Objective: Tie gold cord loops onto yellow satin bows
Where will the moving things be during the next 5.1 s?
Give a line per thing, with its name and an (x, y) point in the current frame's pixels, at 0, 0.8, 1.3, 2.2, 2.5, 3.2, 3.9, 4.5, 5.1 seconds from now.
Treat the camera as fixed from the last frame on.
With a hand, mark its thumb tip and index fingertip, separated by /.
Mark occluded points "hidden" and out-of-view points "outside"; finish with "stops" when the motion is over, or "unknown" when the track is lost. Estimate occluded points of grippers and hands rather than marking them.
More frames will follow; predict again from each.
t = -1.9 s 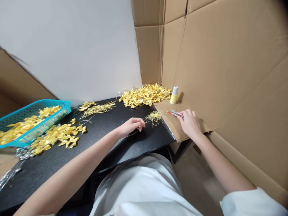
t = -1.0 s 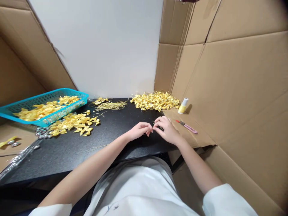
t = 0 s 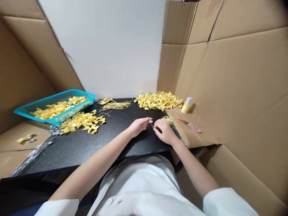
left hand: (150, 118)/(152, 120) (153, 128)/(153, 131) (151, 128)/(152, 131) (151, 129)/(148, 132) (151, 129)/(149, 132) (151, 124)/(150, 128) (152, 127)/(150, 131) (153, 126)/(150, 131) (153, 127)/(153, 132)

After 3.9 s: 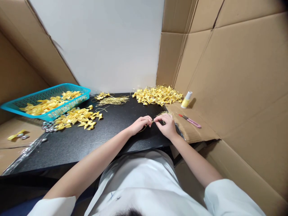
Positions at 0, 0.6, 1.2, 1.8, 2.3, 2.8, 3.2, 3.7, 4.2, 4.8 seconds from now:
left hand: (151, 122)/(149, 127) (152, 122)/(149, 127) (152, 123)/(152, 127) (154, 125)/(152, 128) (153, 124)/(151, 126) (153, 124)/(151, 127) (152, 123)/(149, 126) (154, 125)/(150, 127) (154, 127)/(151, 130) (152, 120)/(149, 124)

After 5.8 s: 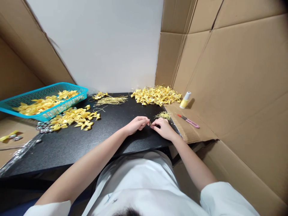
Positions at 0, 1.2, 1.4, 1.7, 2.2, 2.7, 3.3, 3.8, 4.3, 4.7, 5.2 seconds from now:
thin gold cord: (150, 124) (150, 123) (150, 123) (152, 122) (150, 124) (153, 121) (154, 121) (156, 120) (155, 119) (148, 122) (145, 124)
left hand: (150, 120)/(148, 125) (149, 122)/(146, 125) (149, 122)/(146, 125) (149, 123)/(144, 125) (150, 121)/(145, 125) (150, 121)/(142, 124) (148, 124)/(141, 125) (148, 123)/(141, 125) (147, 123)/(140, 125) (146, 123)/(141, 124) (139, 124)/(131, 126)
right hand: (151, 127)/(151, 128) (149, 125)/(148, 126) (152, 123)/(153, 126) (158, 121)/(159, 125) (150, 128)/(151, 130) (160, 119)/(162, 125) (162, 117)/(164, 123) (168, 115)/(168, 121) (176, 113)/(174, 117) (150, 128)/(148, 123) (158, 126)/(158, 129)

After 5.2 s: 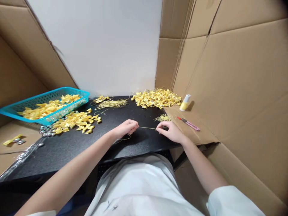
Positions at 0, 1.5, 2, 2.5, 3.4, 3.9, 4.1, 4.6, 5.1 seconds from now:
pink thread snips: (190, 124) (190, 124) (192, 123) (189, 123) (190, 123) (195, 120) (193, 127) (173, 135) (171, 126)
thin gold cord: (145, 127) (159, 125) (159, 124) (156, 132) (155, 135) (159, 140) (160, 139) (164, 122) (164, 116)
left hand: (139, 127)/(131, 129) (160, 123)/(156, 128) (160, 122)/(155, 127) (154, 128)/(147, 136) (153, 131)/(144, 140) (157, 140)/(156, 146) (157, 138)/(157, 144) (164, 123)/(161, 129) (164, 117)/(161, 122)
right hand: (158, 129)/(157, 132) (185, 123)/(187, 122) (188, 121)/(187, 124) (187, 123)/(186, 124) (189, 122)/(187, 125) (193, 118)/(192, 118) (191, 124)/(183, 126) (168, 126)/(165, 132) (166, 121)/(165, 123)

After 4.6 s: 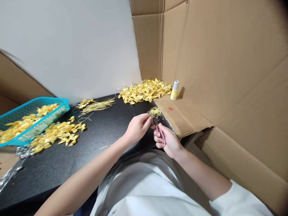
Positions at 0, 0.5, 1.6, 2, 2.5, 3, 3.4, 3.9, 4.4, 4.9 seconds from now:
pink thread snips: (160, 132) (159, 121) (181, 112) (183, 113) (181, 116) stops
thin gold cord: (152, 118) (152, 110) (128, 129) outside (97, 122) (114, 121) (116, 122) (114, 120) (118, 124) (115, 121)
left hand: (152, 119)/(150, 126) (152, 112)/(150, 118) (132, 97)/(131, 103) outside (98, 120)/(101, 126) (115, 121)/(117, 127) (116, 122)/(117, 128) (109, 118)/(109, 124) (119, 127)/(119, 126) (111, 119)/(111, 121)
right hand: (156, 122)/(154, 128) (156, 115)/(154, 118) (179, 112)/(178, 112) (181, 112)/(180, 110) (116, 123)/(113, 117) (115, 123)/(115, 122) (118, 122)/(118, 124) (121, 121)/(122, 123) (119, 123)/(121, 125) (122, 121)/(123, 123)

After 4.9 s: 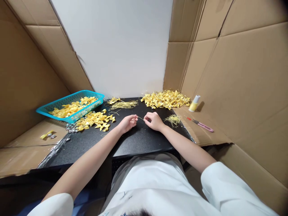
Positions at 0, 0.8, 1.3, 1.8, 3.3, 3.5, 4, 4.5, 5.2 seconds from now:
left hand: (137, 116)/(137, 118) (144, 124)/(143, 125) (142, 120)/(140, 122) (142, 120)/(141, 122) (141, 118)/(139, 121) (138, 115)/(139, 117) (144, 123)/(143, 124) (141, 120)/(140, 123) (139, 121)/(138, 124)

